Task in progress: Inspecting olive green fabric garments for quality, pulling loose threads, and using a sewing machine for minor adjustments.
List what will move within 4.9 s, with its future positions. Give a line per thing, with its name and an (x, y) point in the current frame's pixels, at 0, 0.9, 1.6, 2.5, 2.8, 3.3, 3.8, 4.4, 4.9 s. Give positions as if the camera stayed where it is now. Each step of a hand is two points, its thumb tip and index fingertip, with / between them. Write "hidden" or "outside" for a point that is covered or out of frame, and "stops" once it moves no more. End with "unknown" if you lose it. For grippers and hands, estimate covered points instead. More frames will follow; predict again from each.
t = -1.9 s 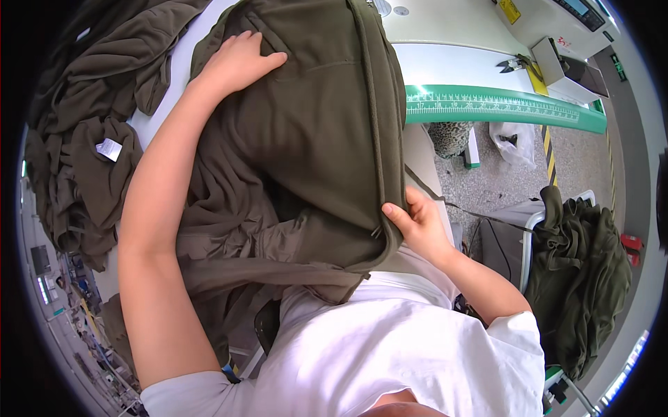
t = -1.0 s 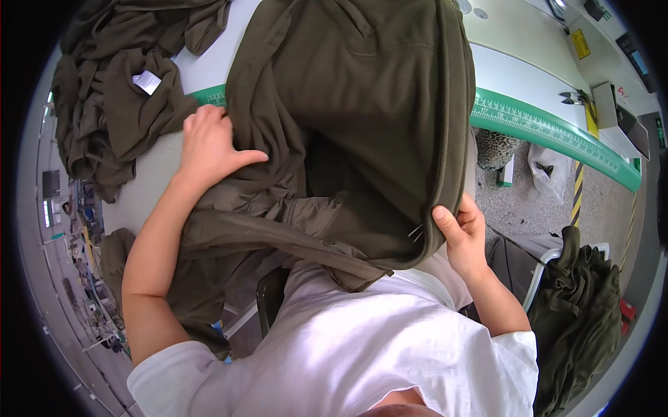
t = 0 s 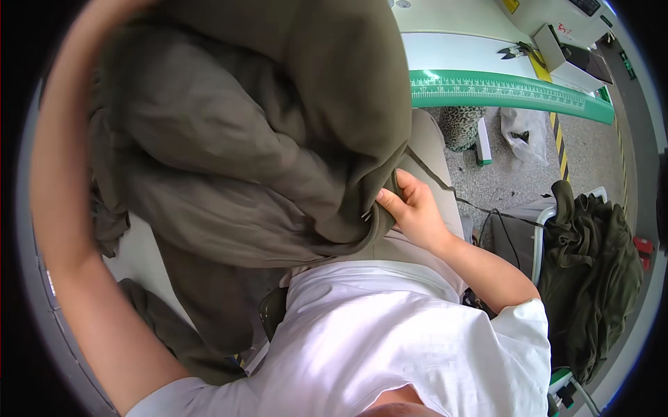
olive green fleece jacket: (266, 136) (298, 111) (298, 96) (297, 56) (299, 81) (306, 91) (314, 83) (315, 75) (310, 72)
long olive fabric tape: (428, 172) (428, 172) hidden (407, 141) (441, 158) (410, 133) (411, 127) (410, 118) (408, 115)
left hand: outside (384, 49)/(388, 29) (388, 51)/(381, 30) (398, 87)/(399, 53) (414, 150)/(426, 121) (380, 47)/(377, 27) (385, 51)/(387, 18) (382, 44)/(387, 18) (377, 35)/(383, 18)
right hand: (382, 187)/(379, 183) (392, 199)/(398, 200) (413, 122)/(408, 124) (416, 92)/(400, 66) (415, 86)/(411, 75) (415, 88)/(418, 82) (418, 90)/(420, 86) (419, 82)/(416, 74) (414, 72)/(411, 64)

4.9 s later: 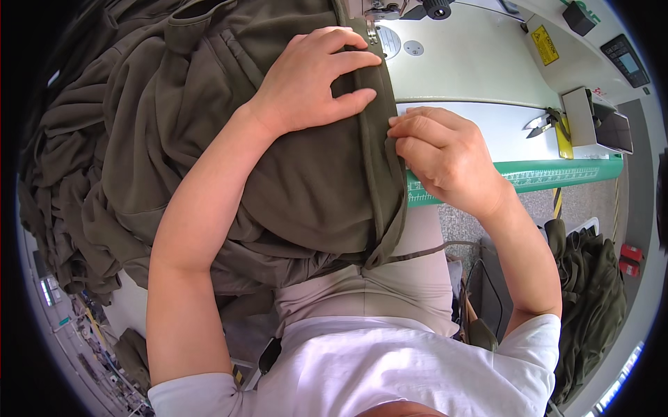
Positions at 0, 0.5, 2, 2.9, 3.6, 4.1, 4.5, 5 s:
olive green fleece jacket: (277, 156) (272, 154) (262, 153) (273, 173) (277, 155) (272, 150) (266, 152) (268, 167)
long olive fabric tape: (400, 208) (400, 203) (400, 196) (402, 191) (412, 184) (414, 176) (394, 179) (426, 197)
left hand: (363, 90)/(372, 63) (361, 76)/(372, 64) (380, 280)/(394, 283) (365, 103)/(380, 62) (367, 98)/(373, 60) (363, 87)/(371, 53) (240, 113)/(228, 77) (247, 36)/(260, 8)
right hand: (411, 152)/(409, 146) (412, 131)/(406, 125) (413, 154)/(409, 147) (413, 160)/(414, 150) (412, 154)/(412, 147) (411, 138)/(406, 129) (414, 188)/(406, 177) (333, 264)/(326, 242)

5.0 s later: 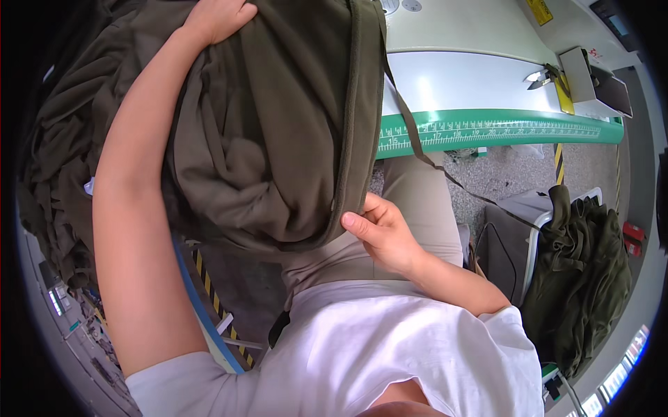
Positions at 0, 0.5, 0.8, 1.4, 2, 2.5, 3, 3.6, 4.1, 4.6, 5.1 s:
olive green fleece jacket: (271, 125) (283, 189) (292, 207) (280, 203) (268, 168) (287, 156) (293, 150) (295, 143) (266, 129) (283, 129) (283, 127)
long olive fabric tape: (416, 146) (416, 146) (416, 146) (416, 146) (416, 146) (416, 146) (423, 131) (381, 120) (427, 212) (406, 160) (404, 157)
left hand: (245, 6)/outside (236, 50)/(258, 13) (338, 132)/(338, 108) (368, 255)/(367, 244) (392, 222)/(399, 197) (353, 54)/(333, 12) (387, 79)/(381, 49) (315, 72)/(333, 40) (398, 208)/(427, 199) (380, 64)/(367, 25) (377, 64)/(376, 22)
right hand: (342, 219)/(334, 197) (414, 265)/(379, 244) (418, 263)/(387, 251) (418, 260)/(391, 260) (405, 276)/(395, 262) (390, 243)/(390, 231) (426, 165)/(424, 152) (429, 146)/(413, 113) (414, 120)/(409, 110) (415, 124)/(423, 124) (417, 126)/(421, 123)

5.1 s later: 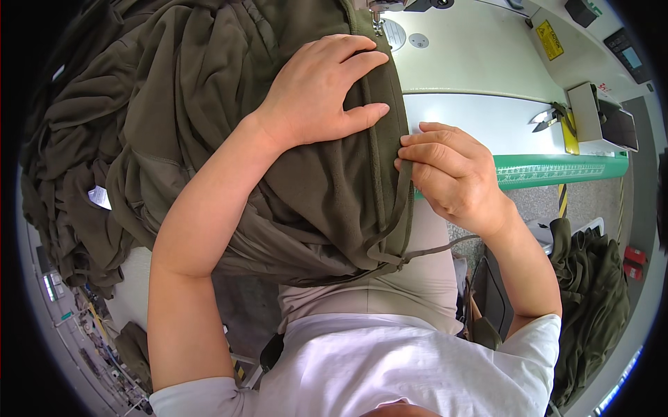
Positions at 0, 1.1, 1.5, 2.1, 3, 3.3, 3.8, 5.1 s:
olive green fleece jacket: (282, 167) (269, 148) (277, 165) (267, 152) (273, 161) (275, 151) (277, 144) (267, 185)
long olive fabric tape: (402, 198) (393, 195) (394, 190) (413, 250) (403, 200) (404, 190) (407, 182) (398, 247)
left hand: (379, 104)/(381, 59) (363, 69)/(379, 44) (370, 119)/(397, 114) (385, 349)/(381, 346) (373, 111)/(385, 76) (371, 99)/(383, 66) (369, 80)/(377, 47) (354, 118)/(382, 99)
right hand: (416, 172)/(420, 170) (417, 141)/(409, 131) (414, 164)/(405, 151) (421, 160)/(413, 151) (418, 158)/(417, 154) (418, 146)/(416, 142) (413, 125)/(409, 119) (413, 174)/(412, 168)

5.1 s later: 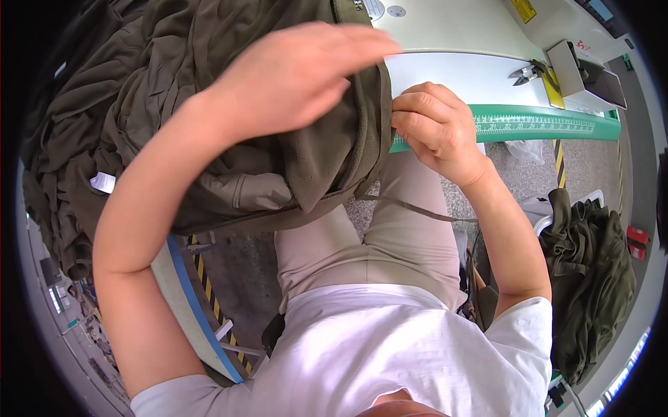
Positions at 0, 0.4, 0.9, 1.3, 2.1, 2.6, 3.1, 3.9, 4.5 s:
olive green fleece jacket: (261, 146) (255, 107) (251, 116) (251, 117) (233, 87) (227, 82) (263, 102) (247, 102) (215, 124)
long olive fabric tape: (391, 201) (382, 164) (422, 194) (415, 201) (398, 153) (401, 145) (409, 141) (408, 169) (408, 169)
left hand: (338, 74)/(362, 55) (377, 263)/(369, 258) (420, 323)/(441, 315) (418, 306)/(439, 298) (364, 64)/(361, 40) (358, 46)/(357, 27) (348, 23)/(351, 13) (338, 150)/(354, 115) (352, 145)/(337, 102)
right hand: (400, 128)/(396, 120) (403, 126)/(398, 119) (400, 120)/(401, 116) (406, 125)/(407, 120) (404, 131)/(404, 125) (404, 107)/(400, 97) (400, 82)/(389, 73) (372, 183)/(365, 182) (403, 152)/(381, 145)

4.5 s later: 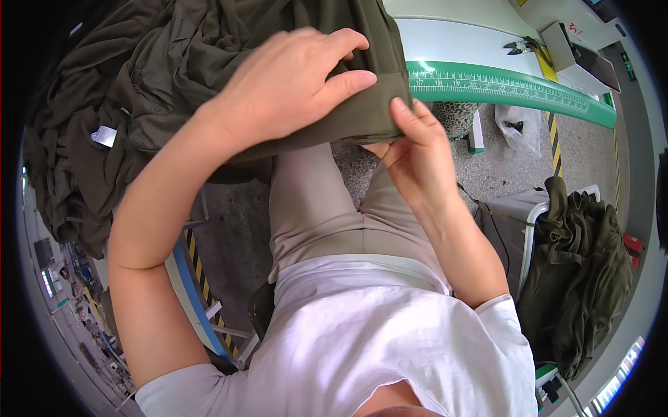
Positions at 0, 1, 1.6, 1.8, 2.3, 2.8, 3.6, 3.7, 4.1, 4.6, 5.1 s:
olive green fleece jacket: (230, 63) (248, 60) (314, 62) (314, 62) (314, 62) (274, 38) (251, 36) (253, 36) (247, 37) (245, 32) (244, 27)
long olive fabric tape: (470, 196) (402, 101) (351, 125) (407, 118) (381, 160) (411, 197) (387, 129) (389, 130) (388, 131) (390, 132) (385, 115)
left hand: (355, 85)/(343, 54) (375, 75)/(375, 49) (284, 15)/(292, 0) (261, 19)/(277, 5) (265, 17)/(283, 0) (382, 117)/(381, 78) (365, 28)/(361, 10) (370, 33)/(358, 10) (363, 38)/outside (369, 41)/(371, 1) (366, 28)/(368, 1)
right hand: (403, 96)/(382, 91) (393, 161)/(397, 158) (437, 188)/(439, 183) (531, 197)/(531, 195) (320, 337)/(304, 293) (400, 87)/(386, 65) (395, 82)/(403, 78) (398, 82)/(405, 78) (401, 90)/(406, 86) (404, 90)/(408, 84) (405, 74)/(404, 65)

